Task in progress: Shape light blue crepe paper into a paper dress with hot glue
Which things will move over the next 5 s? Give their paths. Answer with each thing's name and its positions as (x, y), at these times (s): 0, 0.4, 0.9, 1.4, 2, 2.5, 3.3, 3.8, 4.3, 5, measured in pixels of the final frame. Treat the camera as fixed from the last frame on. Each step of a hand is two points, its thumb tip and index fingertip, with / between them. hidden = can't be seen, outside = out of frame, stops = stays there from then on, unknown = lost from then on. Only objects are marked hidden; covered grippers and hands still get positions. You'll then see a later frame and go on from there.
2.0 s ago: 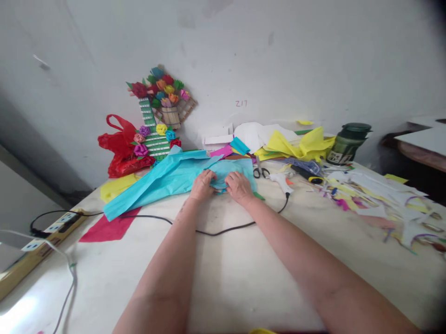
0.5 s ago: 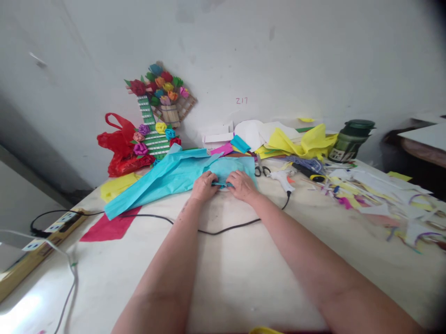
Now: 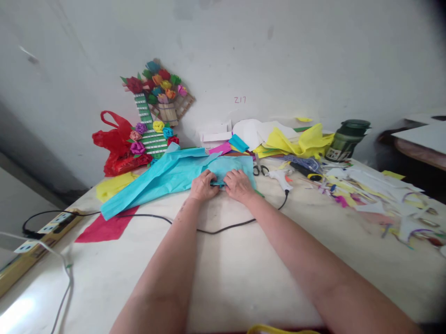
right hand: (226, 185)/(226, 184) (226, 186)/(225, 186) (229, 184)/(226, 184) (226, 184)/(226, 184) (225, 179)/(225, 180) (229, 185)/(225, 182) (229, 181)/(231, 173) (230, 183)/(232, 179) (227, 190)/(224, 193) (229, 183)/(225, 182)

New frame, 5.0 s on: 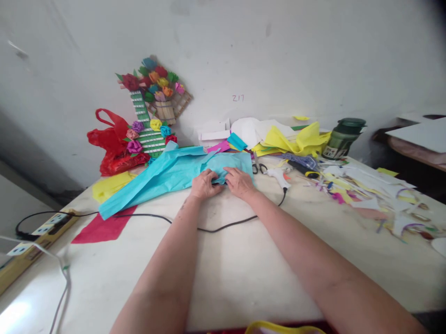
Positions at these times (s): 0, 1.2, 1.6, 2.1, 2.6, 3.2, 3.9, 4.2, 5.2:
left hand: (222, 186)/(218, 179) (219, 181)/(217, 177) (217, 182)/(218, 178) (217, 183)/(218, 179) (219, 184)/(218, 179) (216, 185)/(216, 181) (211, 188)/(214, 186) (209, 189)/(212, 184) (214, 184)/(208, 181)
right hand: (228, 181)/(224, 180) (235, 182)/(233, 177) (232, 183)/(230, 178) (230, 183)/(227, 179) (229, 183)/(226, 180) (234, 188)/(227, 185) (233, 190)/(229, 189) (234, 190)/(223, 182) (224, 194)/(214, 182)

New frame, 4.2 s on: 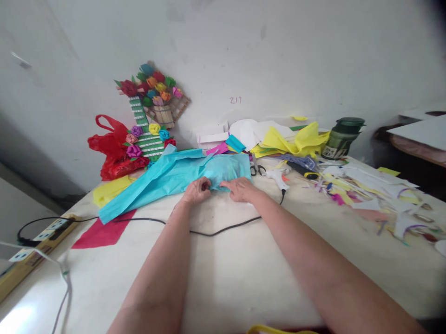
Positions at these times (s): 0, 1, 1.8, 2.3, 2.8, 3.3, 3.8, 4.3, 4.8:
light blue crepe paper sheet: (180, 173) (179, 174) (178, 173) (178, 170) (179, 173) (180, 173) (178, 170) (173, 169) (170, 173)
left hand: (207, 192)/(211, 187) (212, 187)/(206, 184) (196, 178)/(192, 173) (186, 174)/(181, 172) (163, 170)/(164, 174) (189, 170)/(188, 166) (159, 158)/(162, 163) unknown
right hand: (232, 193)/(221, 185) (222, 197)/(212, 185) (218, 200)/(212, 193) stops

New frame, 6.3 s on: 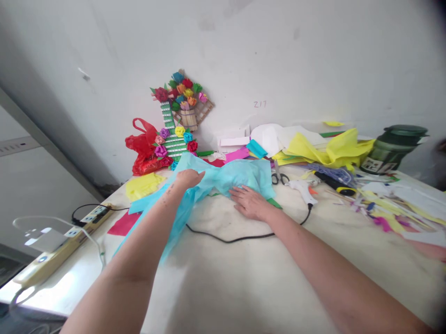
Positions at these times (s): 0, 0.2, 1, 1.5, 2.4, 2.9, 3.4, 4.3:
left hand: (206, 176)/(196, 180) (208, 182)/(198, 175) (207, 182)/(200, 173) (230, 184)/(221, 177) (225, 182)/(220, 176) (224, 192)/(228, 181) (239, 194)/(240, 182) (250, 199)/(257, 188)

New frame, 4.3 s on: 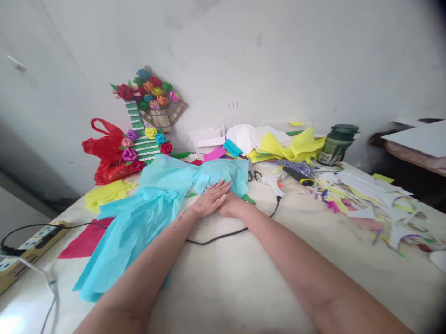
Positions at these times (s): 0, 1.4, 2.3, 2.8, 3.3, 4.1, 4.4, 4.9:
left hand: (225, 198)/(232, 187) (222, 193)/(220, 189) (218, 198)/(217, 199) (215, 187)/(213, 192) (201, 180)/(199, 190) (200, 182)/(198, 182) (200, 183)/(198, 185) (200, 181)/(200, 185)
right hand: (210, 205)/(205, 192) (245, 188)/(238, 185) (237, 182)/(231, 176) (227, 185)/(230, 171) (224, 186)/(229, 172) (230, 185)/(229, 172) (228, 188)/(228, 172) (227, 190)/(229, 173)

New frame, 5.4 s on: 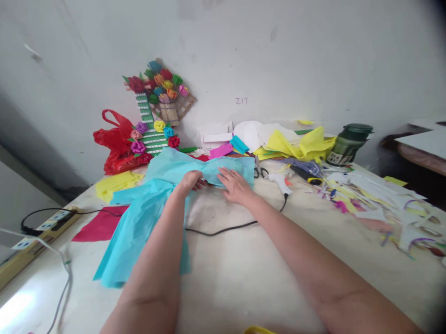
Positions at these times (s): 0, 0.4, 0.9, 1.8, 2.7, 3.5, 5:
left hand: (204, 176)/(206, 180) (210, 187)/(204, 180) (211, 183)/(206, 182) (219, 184)/(212, 182) (220, 183)/(213, 183) (222, 183)/(215, 182) (222, 183)/(219, 180)
right hand: (221, 191)/(215, 176) (222, 180)/(216, 178) (220, 184)/(213, 180) (224, 183)/(221, 179) (226, 182)/(224, 181) (229, 180)/(225, 178) (230, 179)/(229, 177)

